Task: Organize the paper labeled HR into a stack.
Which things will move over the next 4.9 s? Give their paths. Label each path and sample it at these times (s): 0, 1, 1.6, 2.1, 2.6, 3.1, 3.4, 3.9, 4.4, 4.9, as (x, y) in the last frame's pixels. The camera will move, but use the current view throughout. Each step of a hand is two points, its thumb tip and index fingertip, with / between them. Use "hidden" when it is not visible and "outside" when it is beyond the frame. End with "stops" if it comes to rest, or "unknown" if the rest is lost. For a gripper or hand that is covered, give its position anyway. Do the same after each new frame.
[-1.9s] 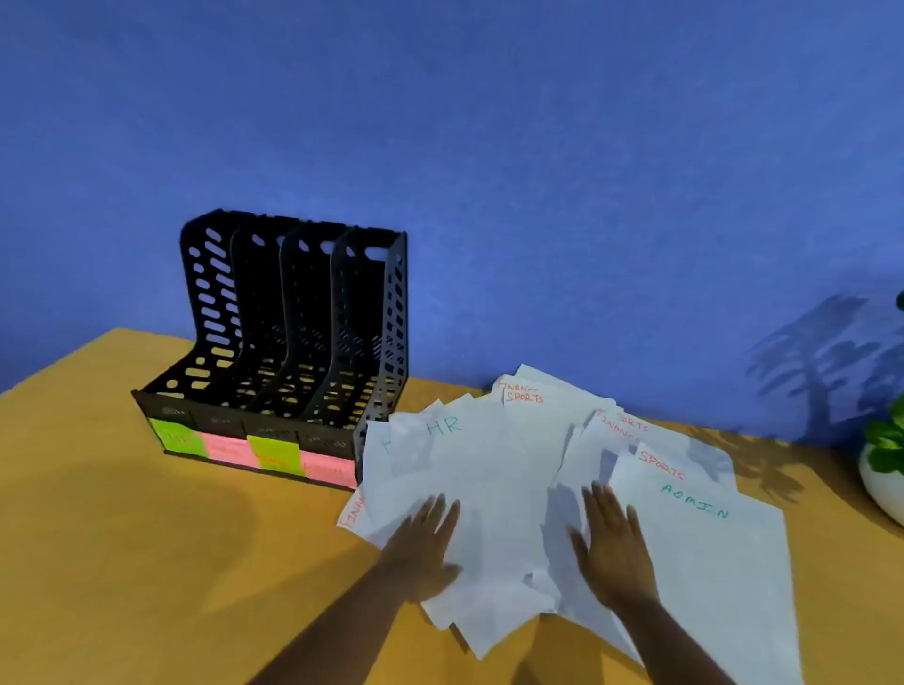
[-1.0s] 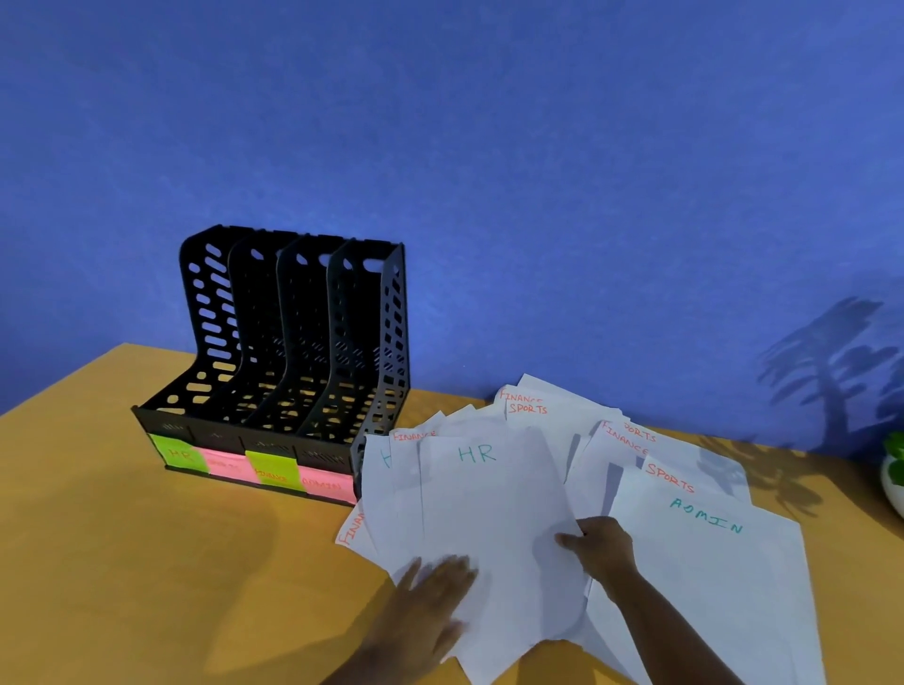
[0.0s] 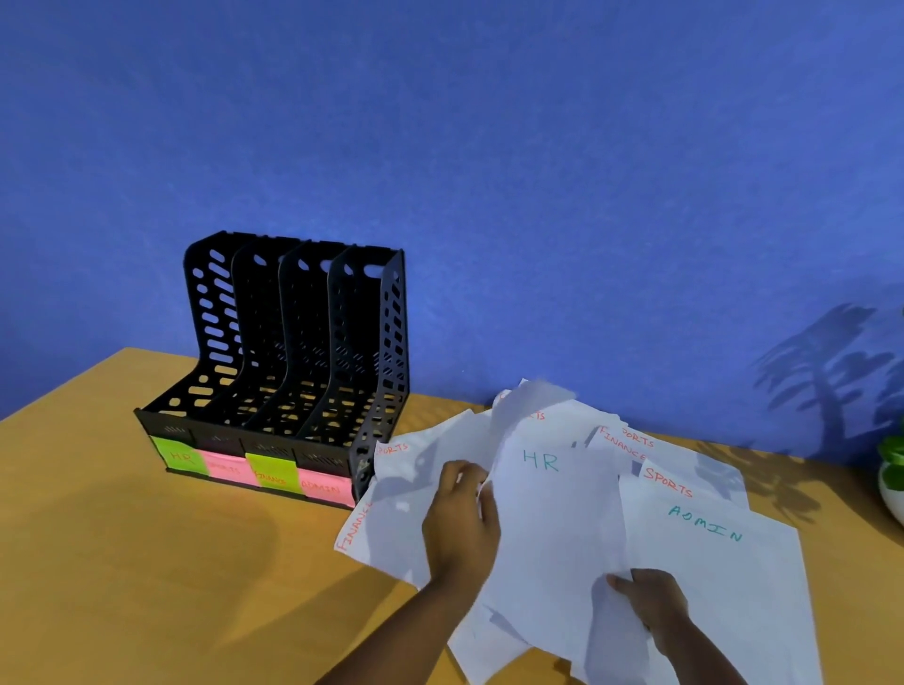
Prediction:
stack of white papers labeled HR: (548, 551) (544, 548) (543, 536) (550, 573) (555, 574) (556, 574) (559, 571) (553, 568) (556, 571) (554, 607)
left hand: (484, 477)/(482, 472) (345, 332)/(346, 337) (453, 487)/(443, 488) (420, 531)/(377, 517) (459, 529)/(463, 517) (397, 507)/(392, 514) (479, 505)/(447, 485) (439, 523)/(390, 514) (465, 473)/(470, 471) (547, 419)/(550, 416)
right hand: (609, 585)/(612, 597) (608, 586)/(606, 592) (611, 563)/(606, 575) (606, 583)/(615, 585) (615, 592)/(623, 597) stops

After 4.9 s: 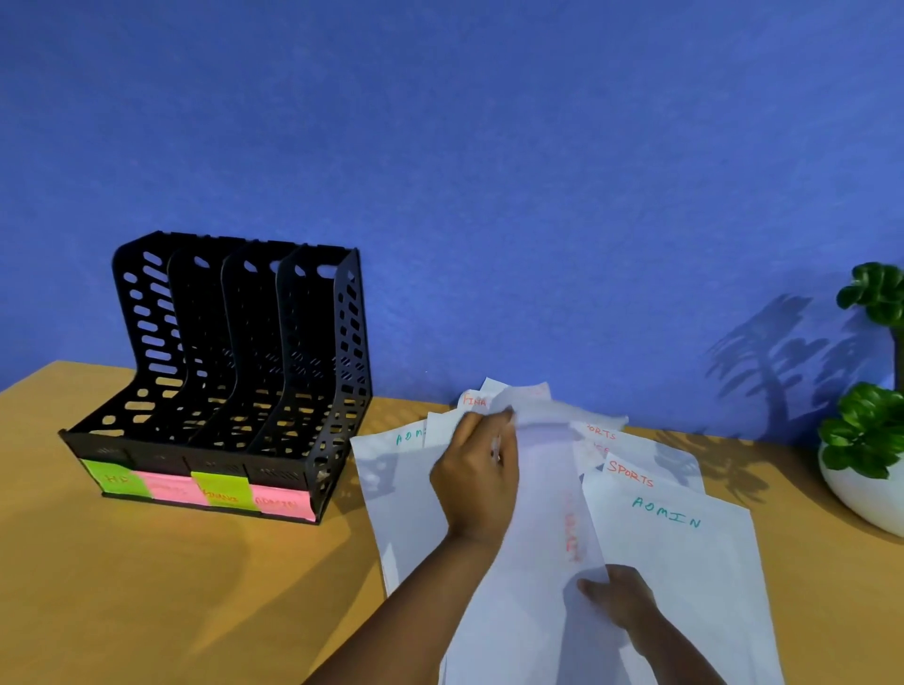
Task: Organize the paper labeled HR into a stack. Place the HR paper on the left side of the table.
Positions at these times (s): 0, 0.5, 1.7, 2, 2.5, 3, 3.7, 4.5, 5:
stack of white papers labeled HR: (523, 607) (519, 573) (527, 434) (498, 476) (368, 580) (263, 610) (177, 676) (178, 637) (178, 637)
stack of white papers labeled FINANCE: hidden hidden hidden hidden (418, 506) (418, 506) (418, 506) (450, 500) (460, 521)
left hand: (507, 421)/(510, 418) (403, 324)/(406, 339) (466, 433)/(455, 413) (440, 445)/(433, 426) (327, 538)/(319, 549) (180, 655)/(156, 682) outside (348, 581)/(358, 570) (368, 537)/(338, 550)
right hand: (578, 586)/(585, 585) (580, 569)/(580, 568) (573, 468)/(589, 457) (550, 483)/(555, 481) (450, 536)/(466, 565) (372, 583)/(371, 590) (400, 608)/(417, 543) (528, 521)/(512, 509) (568, 593)/(542, 591)

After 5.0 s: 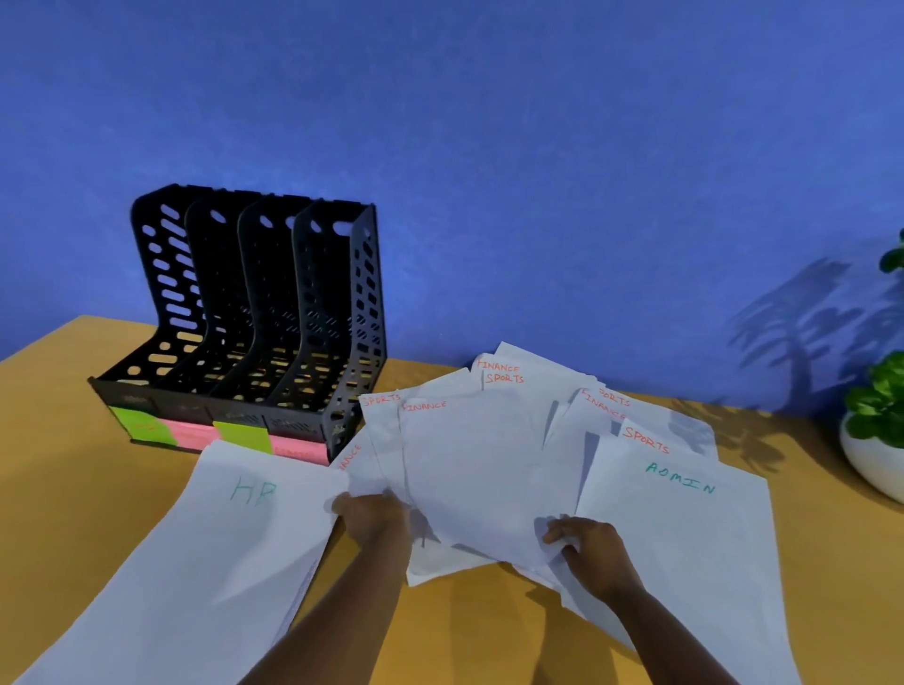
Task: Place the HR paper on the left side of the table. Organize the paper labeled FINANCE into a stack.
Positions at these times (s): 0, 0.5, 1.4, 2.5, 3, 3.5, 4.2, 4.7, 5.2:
stack of white papers labeled FINANCE: (473, 473) (503, 475) (497, 460) (468, 497) (441, 513) (435, 504) (439, 535) (452, 514) (495, 484)
left hand: (382, 489)/(354, 500) (406, 382)/(390, 356) (393, 392)/(383, 366) (404, 484)/(390, 473) (373, 508)/(369, 490) (367, 508)/(361, 490) (374, 501)/(372, 494) (389, 489)/(377, 488) (423, 461)/(422, 455)
right hand: (576, 548)/(550, 545) (574, 547)/(548, 546) (575, 517)/(574, 524) (538, 475)/(536, 518) (509, 527)/(550, 486) (514, 528)/(548, 479) (451, 497)/(443, 477) (411, 540)/(406, 516) (540, 477)/(549, 478)

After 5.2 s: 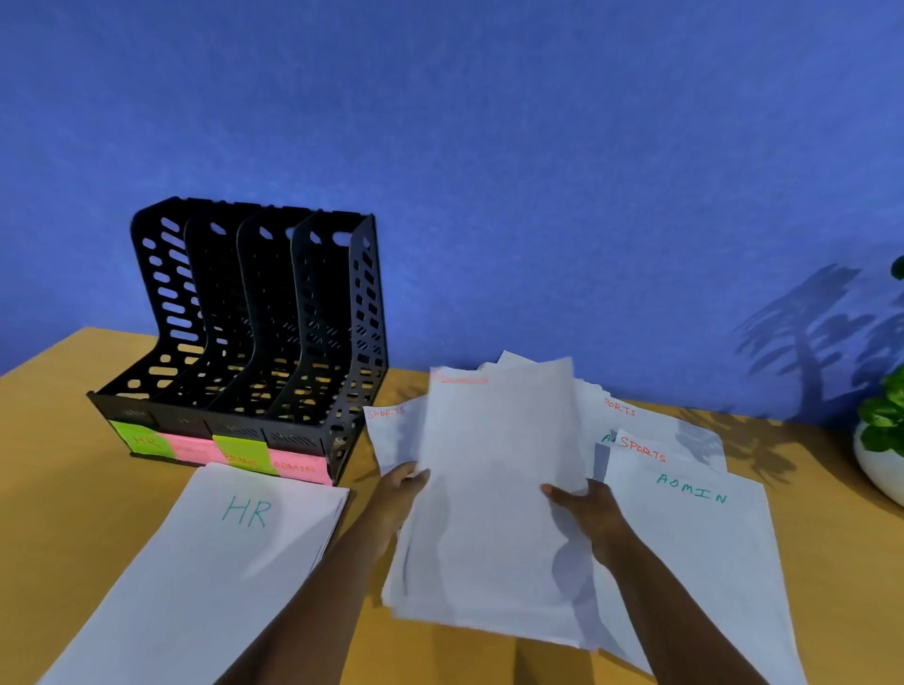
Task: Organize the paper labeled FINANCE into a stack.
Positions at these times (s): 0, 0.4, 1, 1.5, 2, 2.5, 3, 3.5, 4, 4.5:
stack of white papers labeled FINANCE: (497, 501) (556, 527) stops
white sheet labeled SPORTS: (398, 435) (440, 467) (450, 459) (440, 470) (443, 457) stops
white sheet labeled HR: hidden hidden hidden (423, 593) (423, 593) (423, 593) (423, 593) (423, 593) (418, 573) (395, 498)
left hand: (425, 474)/(424, 467) (407, 474)/(380, 472) (413, 447)/(414, 478) (395, 483)/(377, 475) (380, 469)/(385, 480) (398, 473)/(384, 457) (408, 490)/(386, 438) (405, 465)/(363, 457) (393, 481)/(369, 489) (363, 412)/(359, 412)
right hand: (544, 490)/(554, 491) (600, 534)/(612, 543) (600, 531)/(612, 541) (598, 533)/(610, 543) (598, 534)/(610, 542) (599, 533)/(611, 541) (598, 532)/(610, 540) stops

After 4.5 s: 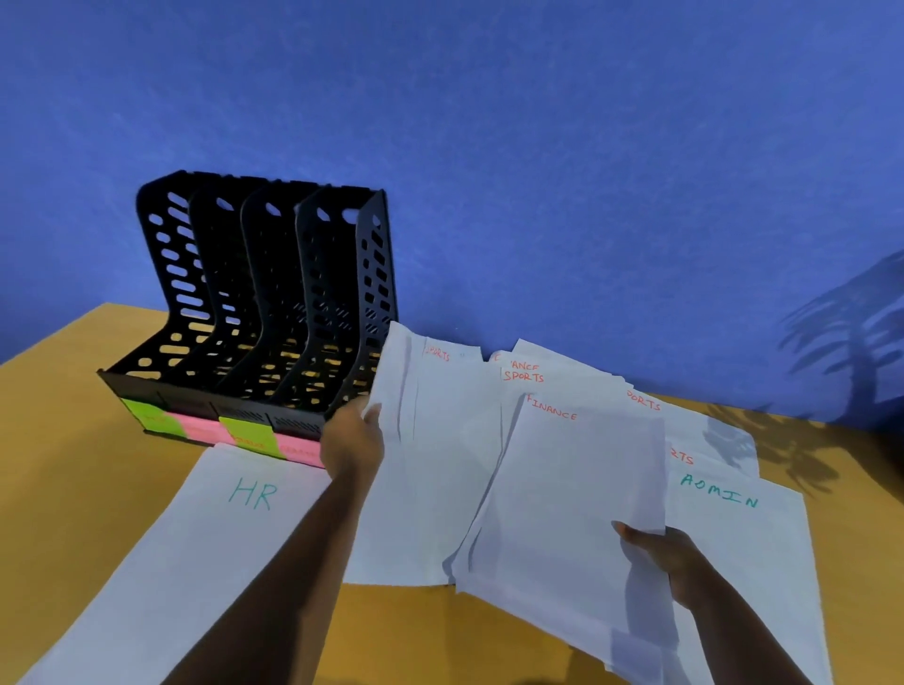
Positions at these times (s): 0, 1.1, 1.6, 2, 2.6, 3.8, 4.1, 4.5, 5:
stack of white papers labeled FINANCE: (568, 523) (574, 525) (574, 529) (573, 528) (582, 494) (588, 513) (594, 516) (592, 509) (569, 502)
white sheet labeled SPORTS: (452, 438) (452, 438) (452, 438) (449, 456) (453, 476) (474, 469) stops
white sheet labeled HR: (395, 494) (225, 606) (223, 520) stops
white sheet labeled FINANCE: hidden hidden hidden (535, 362) (535, 362) (549, 365) (551, 367) (558, 336) (520, 250)
left hand: (369, 400)/(365, 398) (124, 548)/(122, 538) (237, 493)/(238, 469) (431, 462)/(404, 451) (454, 520)/(450, 506) (502, 366)/(500, 366) (496, 370)/(490, 378) (497, 331)/(487, 321) (452, 196)/(446, 201)
right hand: (612, 530)/(623, 537) (614, 533)/(625, 534) (613, 533)/(625, 537) (622, 536)/(626, 541) (625, 495)/(631, 496) (630, 523)/(633, 521) (630, 522)/(633, 518) (620, 513)/(632, 518) (622, 502)/(634, 504)

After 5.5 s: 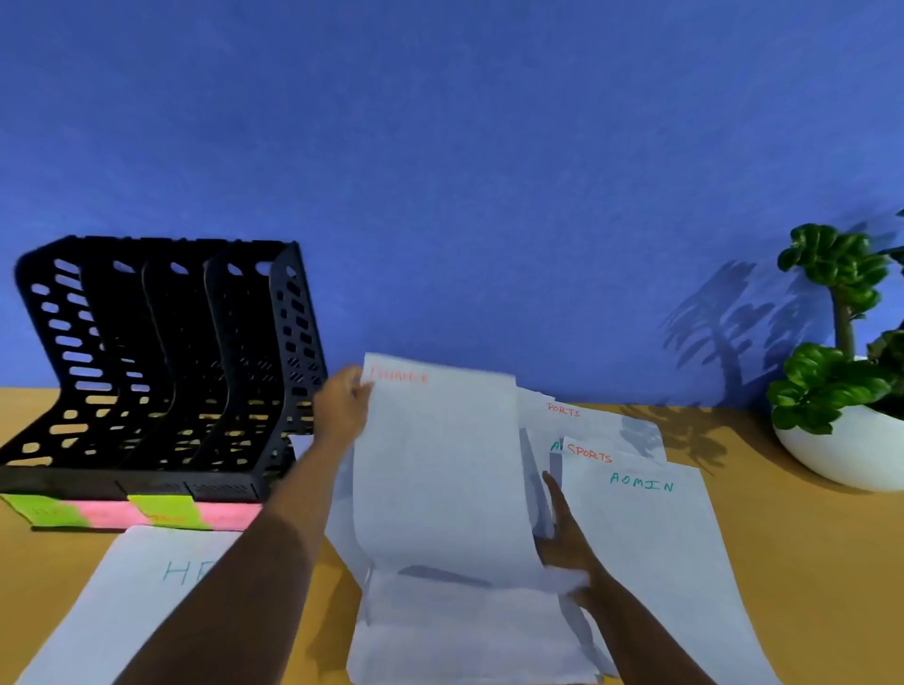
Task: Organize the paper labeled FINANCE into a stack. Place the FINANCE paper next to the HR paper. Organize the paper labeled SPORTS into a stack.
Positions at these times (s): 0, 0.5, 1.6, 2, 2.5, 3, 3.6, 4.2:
stack of white papers labeled FINANCE: (459, 565) (458, 575) (462, 490) (387, 548) (330, 669) (296, 597) stops
white sheet labeled FINANCE: (445, 473) (458, 568) (462, 491) (387, 549) (329, 670) (296, 597) stops
left hand: (367, 382)/(366, 384) (377, 481)/(381, 494) (397, 432)/(398, 421) (337, 501)/(342, 496) (279, 635)/(248, 635) (327, 513)/(320, 500) (462, 520)/(463, 473) (461, 522)/(459, 484)
right hand: (532, 534)/(535, 486) (510, 535)/(551, 488) (518, 478)/(527, 458) (467, 516)/(470, 517) (401, 615)/(430, 596) (481, 481)/(488, 499) (551, 403)/(548, 411) (546, 391)/(543, 397)

